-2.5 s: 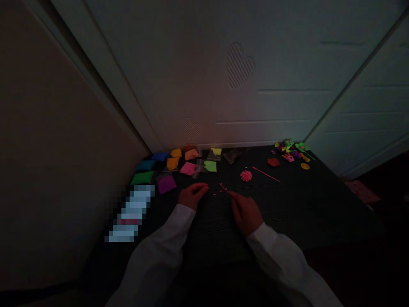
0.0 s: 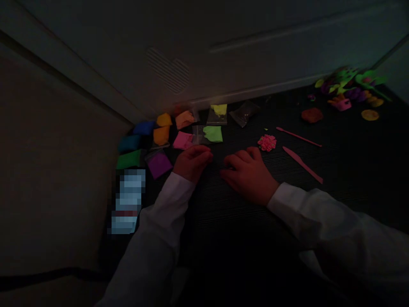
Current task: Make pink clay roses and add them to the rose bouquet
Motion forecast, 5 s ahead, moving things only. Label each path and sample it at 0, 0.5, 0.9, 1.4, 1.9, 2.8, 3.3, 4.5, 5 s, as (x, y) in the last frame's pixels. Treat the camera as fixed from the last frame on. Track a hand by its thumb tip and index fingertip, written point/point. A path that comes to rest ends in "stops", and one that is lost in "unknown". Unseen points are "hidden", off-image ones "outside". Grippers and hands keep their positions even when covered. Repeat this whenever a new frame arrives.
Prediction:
left hand: (210, 154)/(205, 151) (219, 165)/(216, 160) (220, 166)/(225, 159) (222, 167)/(225, 166) (220, 160)/(221, 168) (224, 168)/(224, 164) (223, 168)/(225, 165) (192, 142)/(203, 144) (192, 142)/(203, 143)
right hand: (224, 177)/(221, 173) (237, 167)/(236, 163) (245, 160)/(234, 153) (237, 171)/(241, 169) (240, 167)/(245, 165) (244, 161)/(238, 155) (238, 167)/(232, 158) (231, 186)/(224, 181) (233, 195)/(223, 183)

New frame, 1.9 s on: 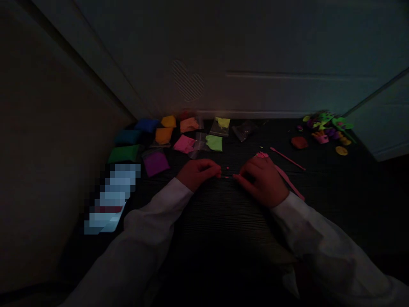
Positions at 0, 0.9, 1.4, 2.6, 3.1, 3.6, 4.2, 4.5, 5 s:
left hand: (221, 168)/(220, 175) (224, 176)/(224, 173) (224, 176)/(225, 174) (199, 147)/(209, 151) stops
right hand: (239, 177)/(243, 176) (242, 173)/(237, 166) (237, 177)/(233, 168) (227, 195)/(221, 189) (228, 203)/(219, 191) (233, 197)/(223, 186) (233, 200)/(222, 190) stops

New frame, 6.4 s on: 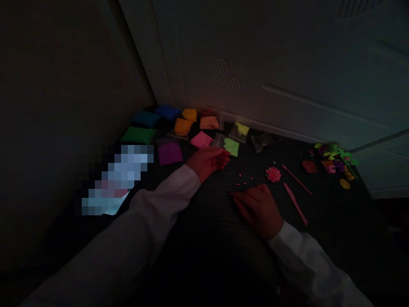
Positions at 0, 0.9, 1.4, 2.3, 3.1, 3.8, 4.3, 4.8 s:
left hand: (223, 149)/(228, 154) (223, 150)/(228, 154) (224, 149)/(228, 155) (224, 150)/(228, 155) (223, 150)/(227, 154) (242, 176)/(242, 168) (243, 181)/(247, 174) (236, 166)/(234, 170)
right hand: (237, 203)/(230, 195) (236, 203)/(232, 192) (232, 214)/(228, 195) (233, 213)/(228, 196) (237, 209)/(231, 190) (263, 192)/(253, 177) (258, 196)/(247, 181) (260, 192)/(249, 178)

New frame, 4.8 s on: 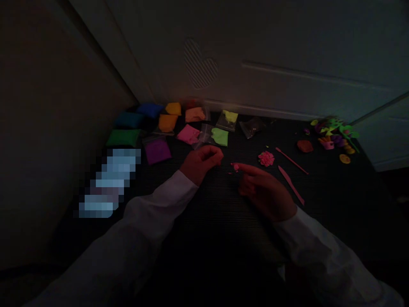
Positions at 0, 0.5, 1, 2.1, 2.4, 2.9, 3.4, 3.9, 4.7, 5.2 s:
small pink clay petal piece: (236, 168) (234, 157) (228, 160) (229, 162) (229, 163) (229, 162) (228, 159) (231, 163) (233, 168) (233, 168)
left hand: (223, 156)/(222, 160) (226, 162)/(224, 148) (229, 167)/(230, 156) (229, 165)/(228, 159) (229, 166)/(228, 161) (227, 167)/(228, 158) (227, 164)/(227, 161) (226, 168)/(228, 162) (226, 168)/(230, 162) (232, 170)/(232, 167)
right hand: (248, 179)/(237, 166) (246, 173)/(234, 157) (241, 176)/(229, 161) (238, 180)/(229, 163) (237, 180)/(228, 165) (237, 178)/(229, 163) (234, 180)/(230, 159) (239, 167)/(234, 163) (237, 170)/(235, 171) (237, 171)/(235, 170)

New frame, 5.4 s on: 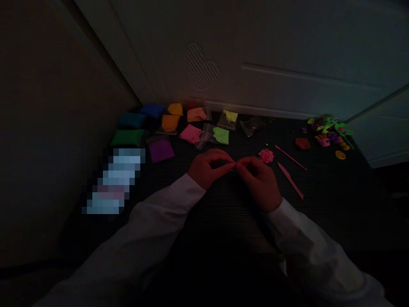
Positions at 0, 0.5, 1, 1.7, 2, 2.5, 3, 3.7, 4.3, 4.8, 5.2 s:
small pink clay petal piece: (235, 165) (234, 164) (236, 164) (237, 162) (234, 161) (238, 161) (239, 161) (239, 159) (246, 179) stops
left hand: (233, 167)/(233, 164) (234, 164)/(234, 164) (234, 166)/(234, 164) (234, 165)/(234, 163) (233, 165)/(234, 163) (228, 155)/(230, 158) (230, 158)/(231, 158) (227, 155)/(228, 154) (233, 173)/(234, 172) (230, 161)/(230, 152) (230, 161)/(230, 157)
right hand: (238, 167)/(236, 166) (237, 167)/(235, 164) (237, 168)/(236, 168) (240, 165)/(237, 163) (236, 167)/(233, 162) (240, 164)/(237, 162) (241, 163)/(237, 163) (246, 160)/(238, 160) (268, 149)/(262, 147) (252, 164)/(246, 159) (250, 166)/(245, 160)

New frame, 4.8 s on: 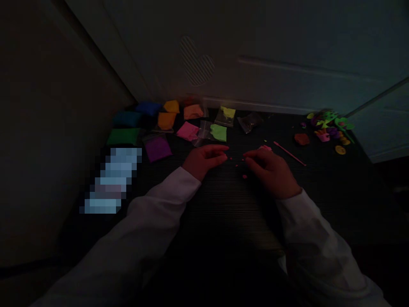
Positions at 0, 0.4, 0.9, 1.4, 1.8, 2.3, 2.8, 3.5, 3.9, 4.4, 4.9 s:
left hand: (227, 158)/(228, 149) (228, 158)/(227, 154) (230, 161)/(232, 146) (231, 161)/(234, 148) (213, 141)/(222, 143) (233, 149)/(232, 152) stops
right hand: (250, 160)/(245, 156) (248, 163)/(244, 157) (239, 169)/(234, 159) (238, 169)/(233, 166) (252, 157)/(247, 152) (268, 158)/(263, 154) (266, 161)/(265, 159) (270, 159)/(268, 153) (272, 161)/(268, 156) (272, 159)/(269, 154) (271, 160)/(269, 152)

